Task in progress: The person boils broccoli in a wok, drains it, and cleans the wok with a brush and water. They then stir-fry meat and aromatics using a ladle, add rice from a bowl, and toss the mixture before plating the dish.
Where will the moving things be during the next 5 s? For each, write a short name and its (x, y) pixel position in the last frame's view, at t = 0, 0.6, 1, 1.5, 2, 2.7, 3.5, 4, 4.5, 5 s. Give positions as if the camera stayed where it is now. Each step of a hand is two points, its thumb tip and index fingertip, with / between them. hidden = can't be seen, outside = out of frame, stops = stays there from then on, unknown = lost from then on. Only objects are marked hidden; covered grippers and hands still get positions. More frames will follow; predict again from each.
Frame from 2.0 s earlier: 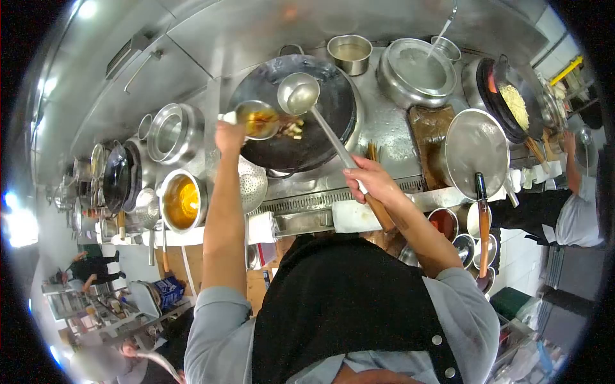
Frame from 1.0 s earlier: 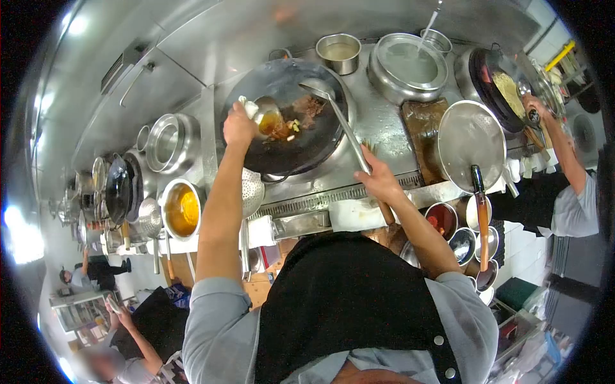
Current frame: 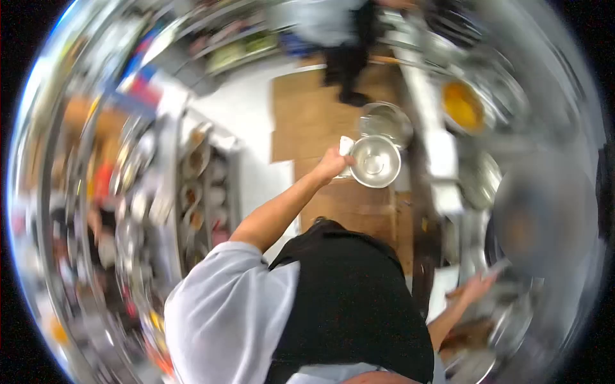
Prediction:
long steel ladle with wooden handle: (498, 268) (492, 258) (492, 261) (512, 262) (523, 258) (478, 348) (319, 382) (317, 372) outside (506, 277)
small steel bowl: (375, 161) (157, 234) hidden hidden hidden hidden hidden hidden hidden hidden
small white cloth: (345, 148) (171, 242) (183, 232) (464, 207) (501, 228) (483, 232) (434, 247) (404, 254) (403, 269) (456, 240)
left hand: (351, 163)/(352, 156) (162, 242)/(164, 243) (192, 221)/(195, 225) (470, 206)/(465, 206) (507, 232)/(504, 232) (496, 230)/(491, 232) (354, 212)/(358, 205) (393, 256)/(400, 251) (393, 271)/(405, 266) (457, 249)/(457, 243)
right hand: (480, 269)/(492, 271) (466, 263)/(484, 267) (466, 276)/(483, 274) (492, 274)/(504, 274) (500, 267)/(511, 270) (447, 339)/(452, 345) (302, 368)/(306, 373) (300, 361)/(304, 363) (311, 380)/(314, 381) (479, 285)/(490, 291)

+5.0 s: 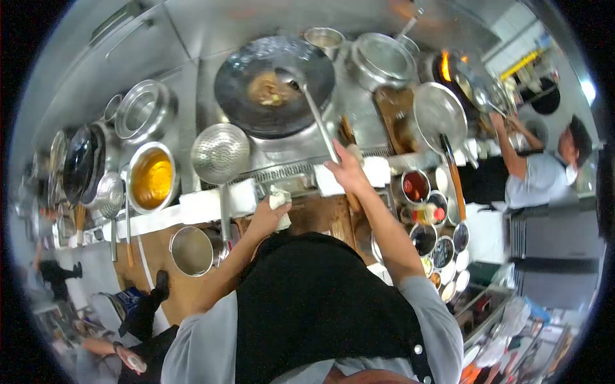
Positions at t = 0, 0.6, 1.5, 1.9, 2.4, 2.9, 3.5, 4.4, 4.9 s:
long steel ladle with wooden handle: (319, 121) (286, 101) (307, 78) (293, 101) (327, 101) (379, 53) (379, 133) (459, 213) (458, 212)
small white cloth: (280, 205) (244, 170) (258, 132) (255, 131) (258, 131) (240, 181) (276, 151) (406, 187) (427, 163)
left hand: (288, 205)/(284, 200) (243, 160)/(252, 165) (261, 127)/(261, 127) (259, 125)/(259, 127) (260, 123)/(262, 127) (245, 178)/(241, 173) (272, 161)/(266, 148) (413, 198)/(404, 182) (426, 173)/(424, 162)
right hand: (329, 163)/(336, 139) (298, 132)/(302, 111) (320, 105)/(320, 85) (316, 130)/(315, 109) (339, 143)/(347, 122) (373, 53)/(371, 55) (370, 160)/(383, 145) (452, 241)/(460, 228) (449, 238)/(459, 225)

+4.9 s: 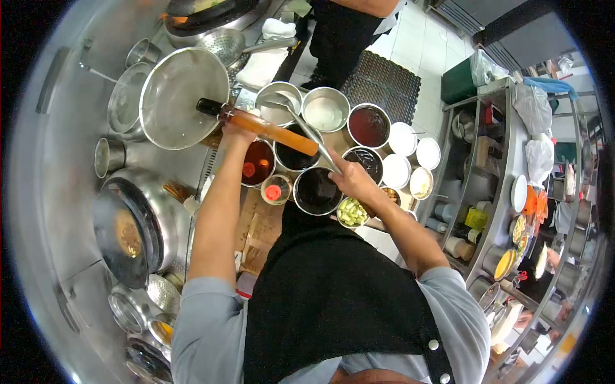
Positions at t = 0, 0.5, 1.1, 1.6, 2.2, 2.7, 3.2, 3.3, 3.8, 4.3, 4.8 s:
long steel ladle with wooden handle: (311, 135) (304, 132) (322, 130) (190, 231) (131, 292) (126, 279) (130, 274) (124, 260) (133, 255) (126, 260) (110, 236)
small white cloth: (247, 113) (252, 115) (226, 205) (231, 281) (190, 339) (174, 330) (145, 288) stops
left hand: (258, 122)/(247, 114) (263, 120)/(255, 114) (235, 207)/(223, 205) (238, 282)/(227, 281) (192, 336)/(187, 337) (176, 329)/(173, 329) (138, 288)/(143, 283) stops
right hand: (333, 175)/(331, 146) (329, 176)/(327, 149) (349, 161)/(337, 147) (260, 259)/(242, 225) (141, 284)/(142, 284) (143, 280)/(141, 272) (150, 277)/(140, 260) (146, 264)/(136, 248) (156, 258)/(142, 244) (147, 263)/(138, 246) (137, 241)/(122, 227)

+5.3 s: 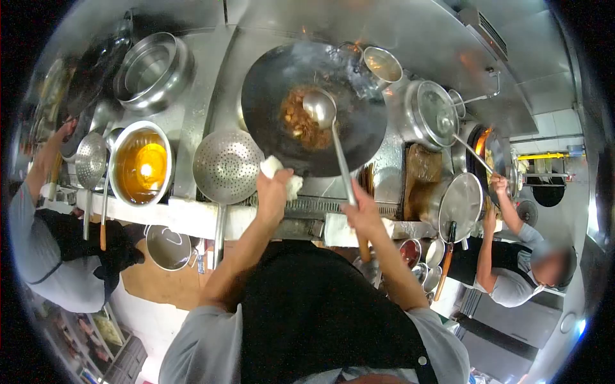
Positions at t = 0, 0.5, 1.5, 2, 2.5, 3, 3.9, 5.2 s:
long steel ladle with wooden handle: (342, 161) (332, 163) (449, 199) (347, 176) (316, 127) (347, 180) (379, 213) (168, 200)
large black wok: (314, 108) (313, 107) (318, 107) (318, 107) (319, 106) (315, 117) (309, 139) (307, 111)
small white cloth: (283, 177) (279, 174) (248, 215) (269, 198) (280, 169) (271, 184) (274, 202) (178, 298)
left hand: (288, 167)/(287, 166) (286, 166)/(285, 165) (257, 214)/(256, 207) (255, 174)/(272, 185) (287, 163)/(288, 167) (277, 178)/(280, 180) (283, 213)/(285, 206) (183, 295)/(177, 287)
right hand: (345, 204)/(352, 175) (347, 216)/(352, 187) (461, 349)/(446, 356) (337, 211)/(348, 187) (334, 179)/(339, 149) (358, 231)/(364, 199) (359, 263)/(370, 239) (190, 226)/(182, 206)

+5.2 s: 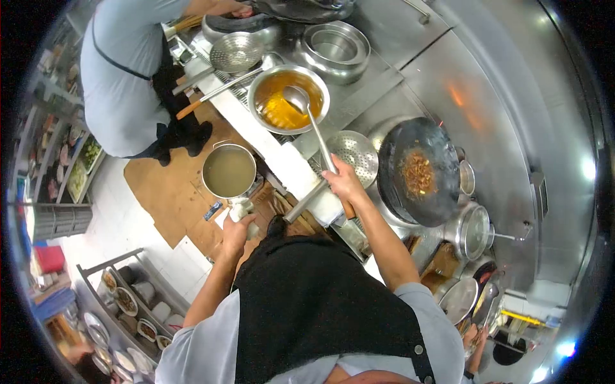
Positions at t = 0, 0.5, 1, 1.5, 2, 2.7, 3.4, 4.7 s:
long steel ladle with wooden handle: (320, 142) (421, 181) (431, 204) (447, 242) (455, 244) (428, 258) (323, 311) outside
large black wok: (419, 172) (419, 172) (426, 175) (412, 199) (426, 199) (416, 191) (352, 269) outside
small white cloth: (242, 213) (313, 182) (394, 194) (369, 237) (395, 224) (383, 198) (293, 251) (180, 372)
left hand: (253, 214)/(248, 205) (325, 193)/(325, 187) (404, 188)/(400, 195) (377, 233)/(376, 235) (393, 237)/(395, 227) (389, 198)/(389, 200) (296, 259)/(298, 257) (179, 375)/(181, 373)
right hand: (325, 172)/(326, 155) (420, 227)/(414, 208) (418, 231)/(431, 219) (432, 274)/(444, 258) (432, 276)/(438, 265) (400, 282)/(411, 272) (303, 326)/(312, 310) (140, 378)/(140, 381)

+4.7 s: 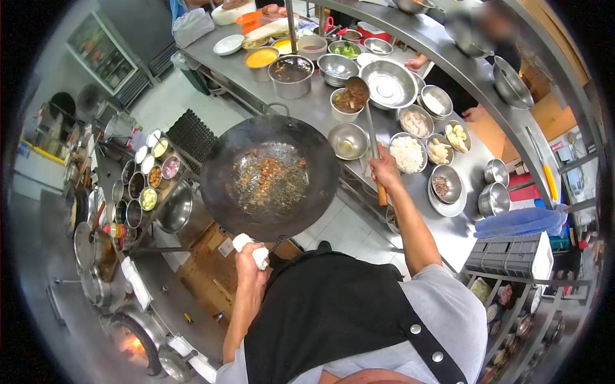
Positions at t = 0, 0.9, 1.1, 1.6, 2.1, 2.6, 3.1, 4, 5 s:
long steel ladle with wooden handle: (371, 132) (319, 167) (299, 130) (296, 126) (321, 114) (330, 108) (351, 109) (374, 83) (292, 173)
large black wok: (270, 178) (262, 144) (247, 133) (243, 124) (263, 119) (264, 114) (275, 103) (285, 78) (259, 200)
small white cloth: (253, 251) (236, 207) (223, 196) (227, 186) (253, 188) (251, 180) (257, 162) (284, 136) (261, 262)
left hand: (257, 243)/(255, 243) (241, 203)/(239, 203) (227, 191)/(227, 190) (230, 181)/(229, 180) (255, 181)/(256, 180) (254, 173)/(250, 172) (261, 157)/(257, 157) (288, 129)/(282, 129) (255, 253)/(258, 254)
right hand: (368, 160)/(377, 144) (334, 219)/(336, 195) (316, 172)/(318, 156) (338, 153)/(326, 134) (362, 133)/(349, 117) (375, 123)/(361, 109) (393, 124)/(380, 110) (413, 102)/(401, 86) (324, 189)/(331, 190)

